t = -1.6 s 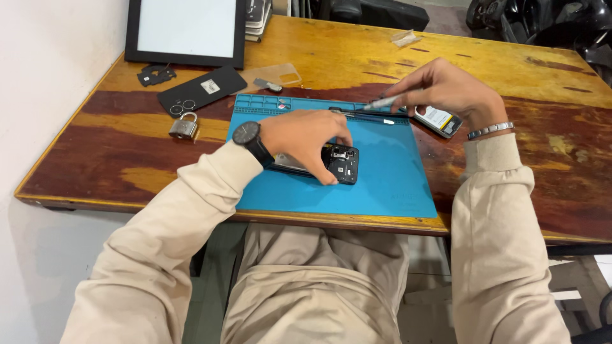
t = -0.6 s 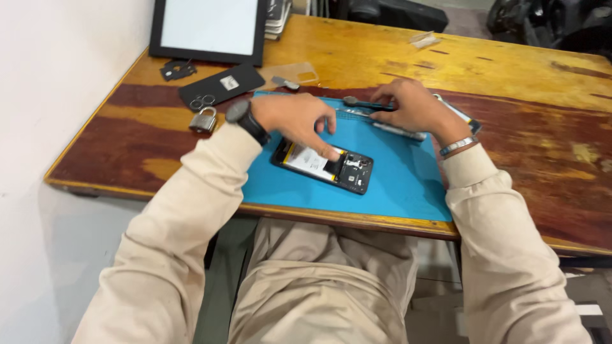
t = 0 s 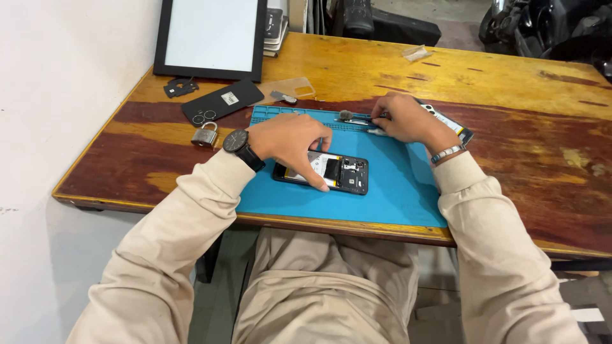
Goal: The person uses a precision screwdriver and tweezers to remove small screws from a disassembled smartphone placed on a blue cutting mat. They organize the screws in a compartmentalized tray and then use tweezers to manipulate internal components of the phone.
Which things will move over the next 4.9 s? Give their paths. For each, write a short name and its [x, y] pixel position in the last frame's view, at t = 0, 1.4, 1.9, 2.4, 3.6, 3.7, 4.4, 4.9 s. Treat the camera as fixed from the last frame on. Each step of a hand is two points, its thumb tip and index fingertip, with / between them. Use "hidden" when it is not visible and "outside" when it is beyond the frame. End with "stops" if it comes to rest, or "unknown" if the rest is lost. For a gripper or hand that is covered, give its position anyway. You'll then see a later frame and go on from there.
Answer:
small black cleaning brush: [369, 118] [337, 145] [327, 156] [321, 150] [355, 166] [368, 159] [371, 167] [363, 172]
left hand: [319, 192]/[315, 152] [284, 150]/[267, 89] [280, 156]/[270, 100] [288, 151]/[265, 101] [326, 145]/[321, 91] [337, 154]/[339, 109] [352, 164]/[363, 141] [352, 166]/[352, 150]
right hand: [377, 123]/[377, 118] [353, 151]/[342, 145] [344, 160]/[334, 153] [338, 153]/[325, 146] [372, 162]/[354, 163] [382, 153]/[379, 158] [382, 162]/[405, 158] [372, 165]/[400, 157]

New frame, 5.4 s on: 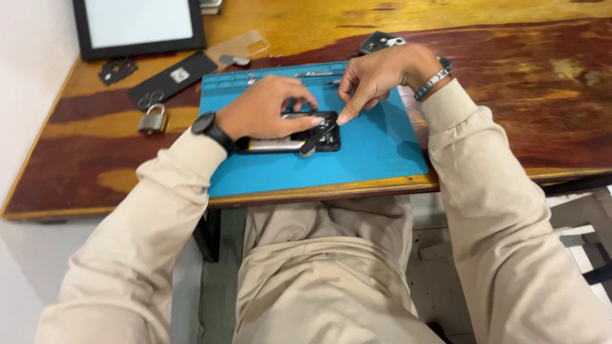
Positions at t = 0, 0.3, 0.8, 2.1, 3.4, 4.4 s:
small black cleaning brush: [325, 132] [355, 109] [350, 104] [333, 132] [349, 94] [361, 93]
left hand: [317, 126]/[314, 110] [313, 131]/[310, 112] [313, 129]/[311, 106] [301, 162]/[316, 110] [305, 152]/[315, 102] [303, 153]/[309, 110]
right hand: [345, 122]/[369, 110] [369, 105]/[398, 94] [363, 99]/[391, 88] [346, 124]/[374, 109] [358, 95]/[385, 86] [369, 97]/[401, 87]

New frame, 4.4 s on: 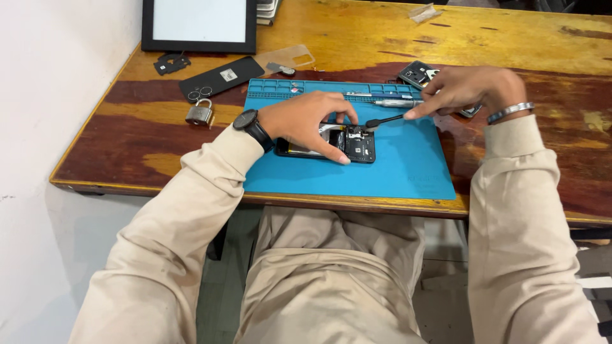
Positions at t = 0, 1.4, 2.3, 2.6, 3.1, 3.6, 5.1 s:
small black cleaning brush: [397, 118] [402, 125] [400, 127] [379, 143] [385, 131] [394, 120] [356, 124]
left hand: [341, 164]/[350, 125] [343, 166]/[366, 136] [355, 166]/[354, 136] [354, 169]/[360, 137] [351, 166]/[344, 138] [354, 171]/[357, 138] [342, 165]/[347, 122]
right hand: [405, 122]/[436, 118] [414, 126]/[447, 118] [409, 124]/[438, 121] [391, 137]/[421, 132] [396, 127]/[427, 123] [408, 119]/[436, 116] [370, 124]/[399, 125]

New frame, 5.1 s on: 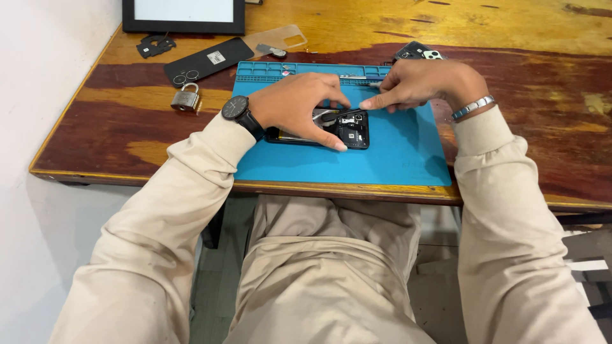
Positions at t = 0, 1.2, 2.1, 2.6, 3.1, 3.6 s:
silver precision screwdriver: [377, 84] [377, 84] [375, 90] [370, 80] [377, 98] [385, 101]
small black cleaning brush: [353, 110] [391, 71] [367, 81] stops
left hand: [339, 153]/[343, 108] [333, 159]/[343, 111] [340, 145]/[345, 116] [333, 86]/[334, 92] [341, 94]/[342, 100] [341, 94]/[340, 103]
right hand: [368, 110]/[397, 111] [409, 71]/[427, 72] [389, 98]/[389, 84] [377, 83]/[378, 87] [376, 105]/[381, 100] [385, 106]/[399, 104]

